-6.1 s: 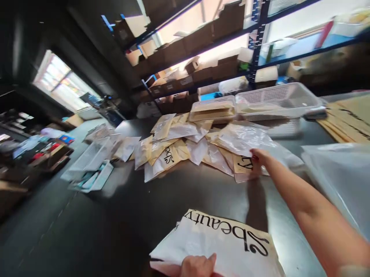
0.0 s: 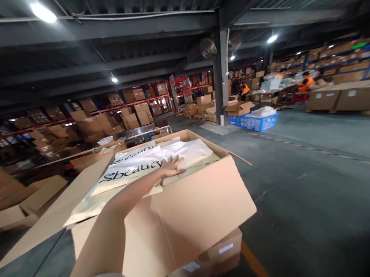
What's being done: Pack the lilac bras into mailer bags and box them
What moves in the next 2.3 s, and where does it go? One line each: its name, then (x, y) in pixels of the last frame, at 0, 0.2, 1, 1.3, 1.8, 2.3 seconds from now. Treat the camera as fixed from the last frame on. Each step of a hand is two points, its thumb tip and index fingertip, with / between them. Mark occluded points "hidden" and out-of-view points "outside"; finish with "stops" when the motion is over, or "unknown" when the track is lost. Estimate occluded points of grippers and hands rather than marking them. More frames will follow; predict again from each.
stack of cream Sbeauty mailer bags: (142, 169) (141, 168) (131, 170) (136, 167) (138, 169) (138, 172)
left hand: (186, 170)/(183, 158) (181, 164)/(182, 154) (125, 197)/(133, 178) (129, 178)/(135, 166) (133, 162)/(137, 157) (151, 146)/(150, 142)

